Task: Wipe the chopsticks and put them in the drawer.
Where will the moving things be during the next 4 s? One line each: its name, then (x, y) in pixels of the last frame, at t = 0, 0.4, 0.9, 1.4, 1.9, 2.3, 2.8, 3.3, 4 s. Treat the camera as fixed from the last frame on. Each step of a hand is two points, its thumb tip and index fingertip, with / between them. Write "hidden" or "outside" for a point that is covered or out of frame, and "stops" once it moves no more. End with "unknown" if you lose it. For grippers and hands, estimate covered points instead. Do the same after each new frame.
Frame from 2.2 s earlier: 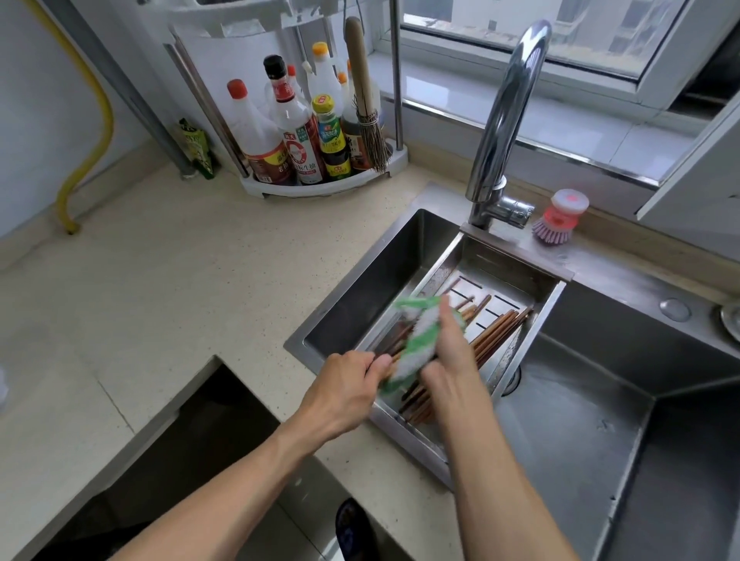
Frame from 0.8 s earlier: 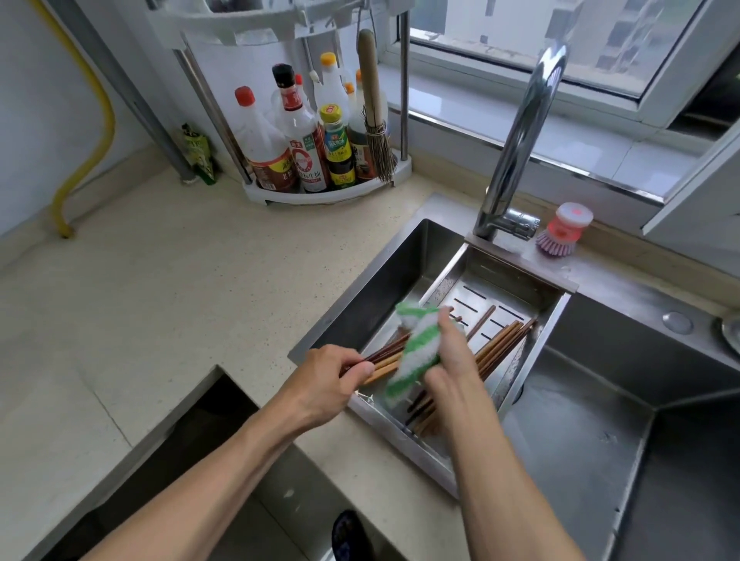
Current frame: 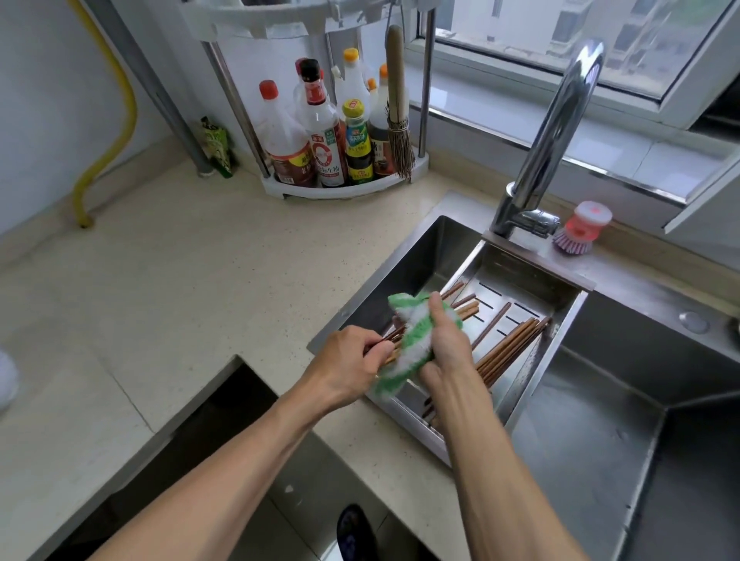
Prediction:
green and white striped cloth: (410, 338) (399, 330) (428, 312) (408, 319) (403, 327) (414, 331) (396, 334) (336, 389) outside
bunch of wooden chopsticks: (419, 325) (418, 313) (429, 313) (421, 313) (403, 328) (385, 340) (362, 349) (301, 432) outside
left hand: (390, 339)/(385, 368) (380, 330)/(374, 362) (375, 310)/(365, 359) (378, 314)/(364, 354) (363, 330)/(352, 367) (371, 349)/(368, 363) (347, 354)/(339, 380) (294, 430)/(277, 479) outside
right hand: (428, 295)/(418, 306) (404, 292)/(395, 301) (449, 279)/(433, 280) (426, 283)/(415, 289) (421, 284)/(409, 301) (429, 289)/(421, 300) (409, 293)/(403, 304) (334, 341)/(332, 349) outside

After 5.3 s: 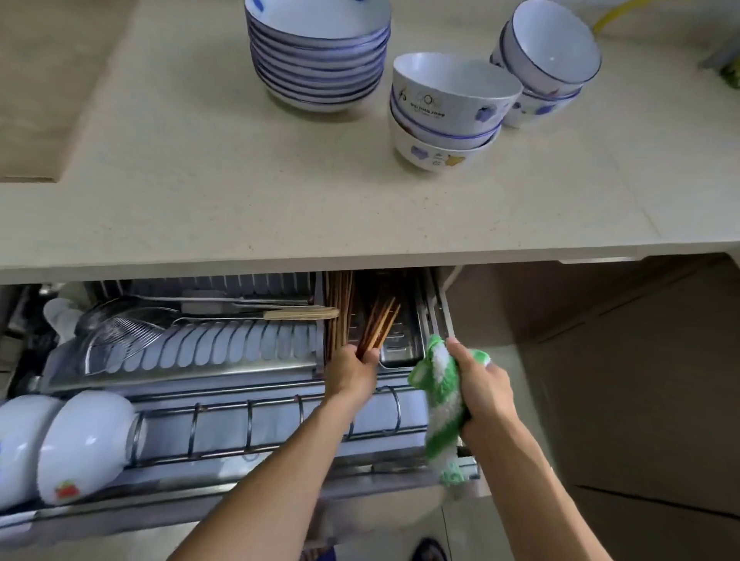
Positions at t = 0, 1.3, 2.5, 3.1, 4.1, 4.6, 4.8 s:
green and white striped cloth: (443, 403) (571, 426) outside outside outside outside outside
bunch of wooden chopsticks: (375, 331) (452, 324) hidden hidden hidden hidden hidden
left hand: (372, 343)/(371, 360) (559, 373)/(559, 365) outside outside outside outside outside
right hand: (441, 340)/(437, 365) (593, 340)/(548, 353) outside outside outside outside outside

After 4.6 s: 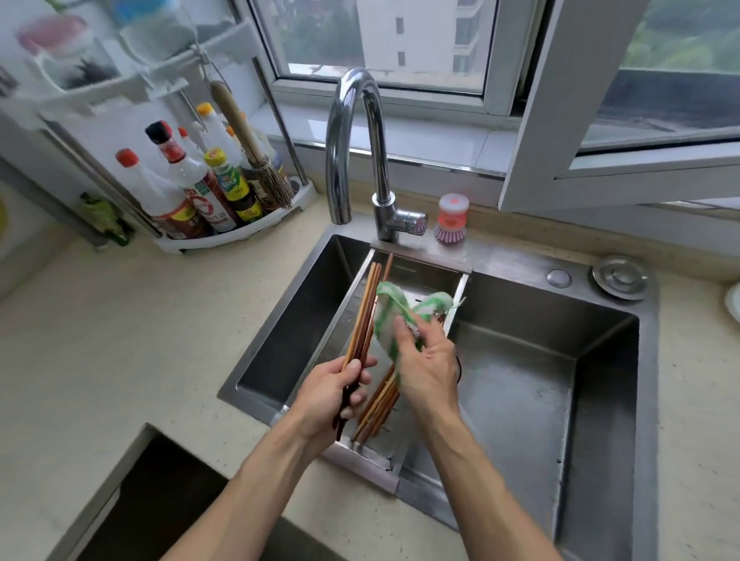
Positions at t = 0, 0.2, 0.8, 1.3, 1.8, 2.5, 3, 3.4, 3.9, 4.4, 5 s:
green and white striped cloth: (402, 315) (360, 330) (343, 327) (359, 316) (351, 323) (375, 317) (386, 299) (325, 318) (346, 305) (311, 327) (314, 334)
bunch of wooden chopsticks: (360, 341) (340, 325) (357, 320) (330, 353) (326, 360) (320, 360) (316, 341) (316, 333) (314, 334) (311, 320) (313, 324)
left hand: (360, 363)/(375, 366) (344, 348)/(351, 363) (341, 361)/(340, 391) (315, 369)/(308, 402) (314, 368)/(317, 394) (301, 372)/(306, 391) (290, 361)/(298, 376) (303, 360)/(303, 393) (304, 350)/(308, 385) (293, 339)/(296, 376) (302, 354)/(302, 391)
right hand: (388, 314)/(381, 306) (379, 313)/(348, 330) (352, 317)/(341, 318) (360, 302)/(349, 304) (345, 305)/(343, 311) (375, 296)/(366, 306) (371, 295)/(357, 293) (329, 305)/(320, 310) (338, 297)/(326, 302) (307, 318)/(301, 317) (308, 329)/(292, 337)

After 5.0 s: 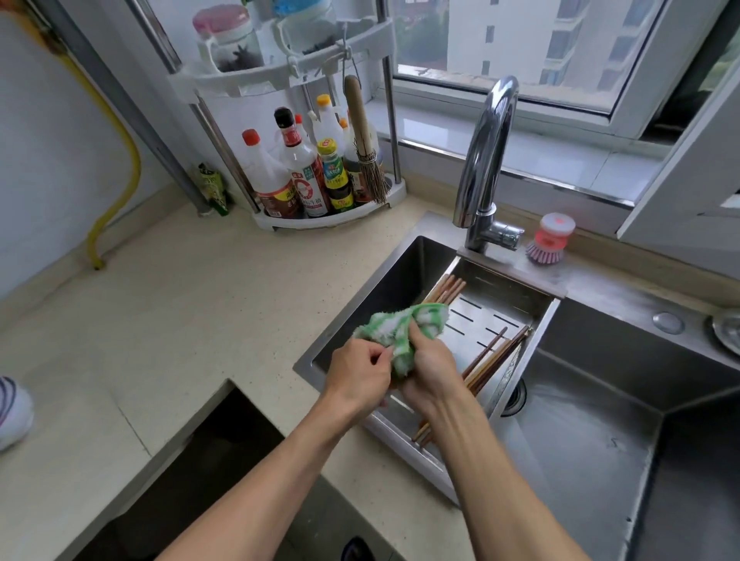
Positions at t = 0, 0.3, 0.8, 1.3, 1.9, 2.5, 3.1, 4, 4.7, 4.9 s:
green and white striped cloth: (401, 330) (413, 380) (428, 392) (412, 338) (374, 342) (394, 328) (367, 349) (398, 331) (379, 353) (416, 324)
bunch of wooden chopsticks: (413, 320) (421, 381) (428, 391) (339, 299) (379, 318) (364, 349) (368, 342) (362, 369) (370, 370) (357, 382)
left hand: (393, 347)/(391, 382) (384, 300)/(374, 299) (389, 377)/(367, 399) (321, 319)/(319, 351) (361, 360)/(360, 389) (348, 362)/(346, 396) (340, 356)/(345, 380) (345, 371)/(340, 391) (352, 373)/(347, 406) (324, 394)/(321, 429)
right hand: (397, 323)/(379, 328) (403, 375)/(398, 387) (417, 397)/(422, 399) (422, 311)/(402, 335) (371, 336)/(359, 333) (380, 318)/(382, 314) (346, 348)/(338, 341) (396, 313)/(382, 318) (381, 335)/(363, 344) (421, 308)/(408, 318)

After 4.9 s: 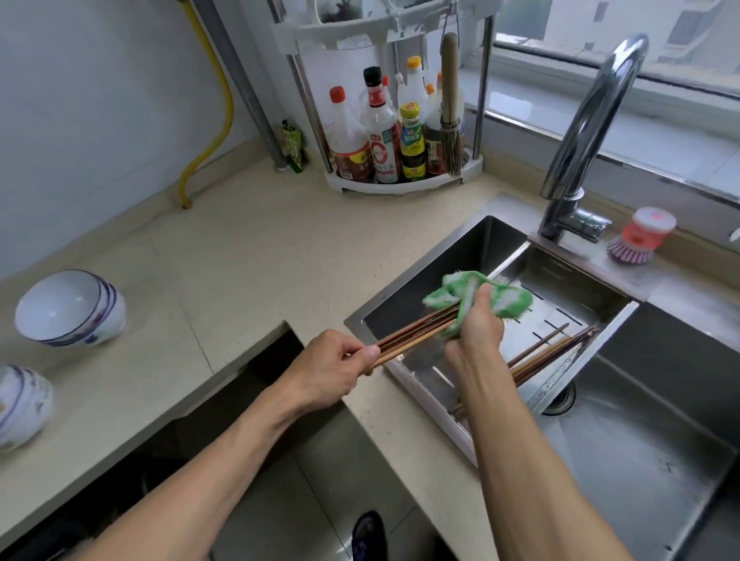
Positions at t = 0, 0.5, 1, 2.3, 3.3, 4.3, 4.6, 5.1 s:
green and white striped cloth: (474, 297) (321, 352) (126, 484) (159, 515) (134, 532) (566, 429) (582, 430) (580, 425)
bunch of wooden chopsticks: (414, 333) (271, 385) outside (104, 536) outside hidden hidden hidden
left hand: (376, 343)/(368, 376) (282, 375)/(279, 413) (52, 548)/outside (138, 542)/(128, 534) (114, 515)/(130, 487) (503, 376)/(497, 399) (502, 398)/(482, 373) (489, 385)/(490, 382)
right hand: (482, 282)/(466, 290) (317, 340)/(305, 348) (113, 473)/(115, 476) (149, 510)/(146, 513) (120, 532)/(112, 531) (576, 411)/(559, 421) (589, 414)/(575, 425) (587, 410)/(572, 419)

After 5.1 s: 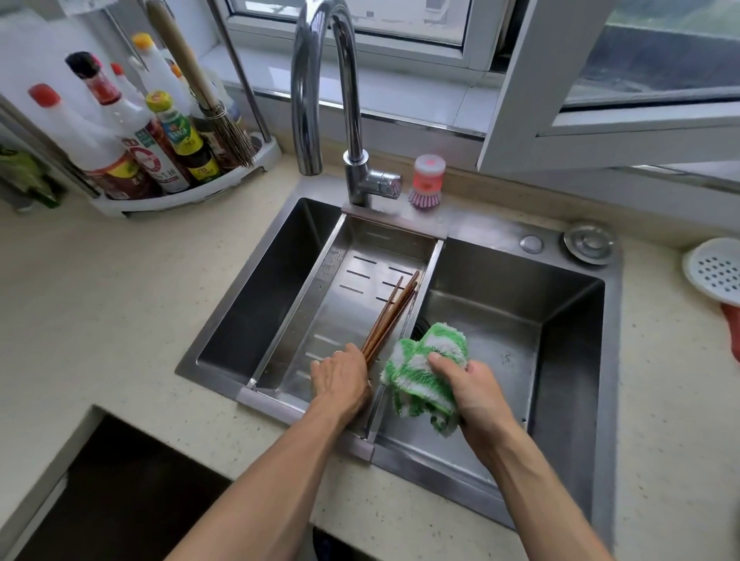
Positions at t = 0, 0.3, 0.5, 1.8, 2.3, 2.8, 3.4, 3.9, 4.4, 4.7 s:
green and white striped cloth: (424, 372) (424, 365) (406, 355) (350, 341) (330, 327) (344, 294) (338, 287) (364, 291) (333, 312) (314, 301)
bunch of wooden chopsticks: (385, 326) (378, 322) (363, 315) (331, 304) (347, 316) (331, 328) (303, 339) (316, 342) (304, 348) (295, 334)
left hand: (353, 366)/(354, 362) (356, 358)/(355, 370) (356, 348)/(357, 355) (332, 346)/(336, 376) (332, 370)/(335, 388) (301, 347)/(306, 354) (286, 350)/(289, 351) (299, 348)/(301, 368) (295, 348)/(300, 366) (282, 337)/(280, 375)
right hand: (426, 357)/(417, 371) (417, 354)/(414, 361) (414, 338)/(389, 351) (376, 305)/(325, 315) (333, 295)/(332, 308) (338, 278)/(328, 277) (346, 272)/(329, 268) (380, 277)/(360, 290) (354, 292)/(338, 310) (347, 284)/(323, 299)

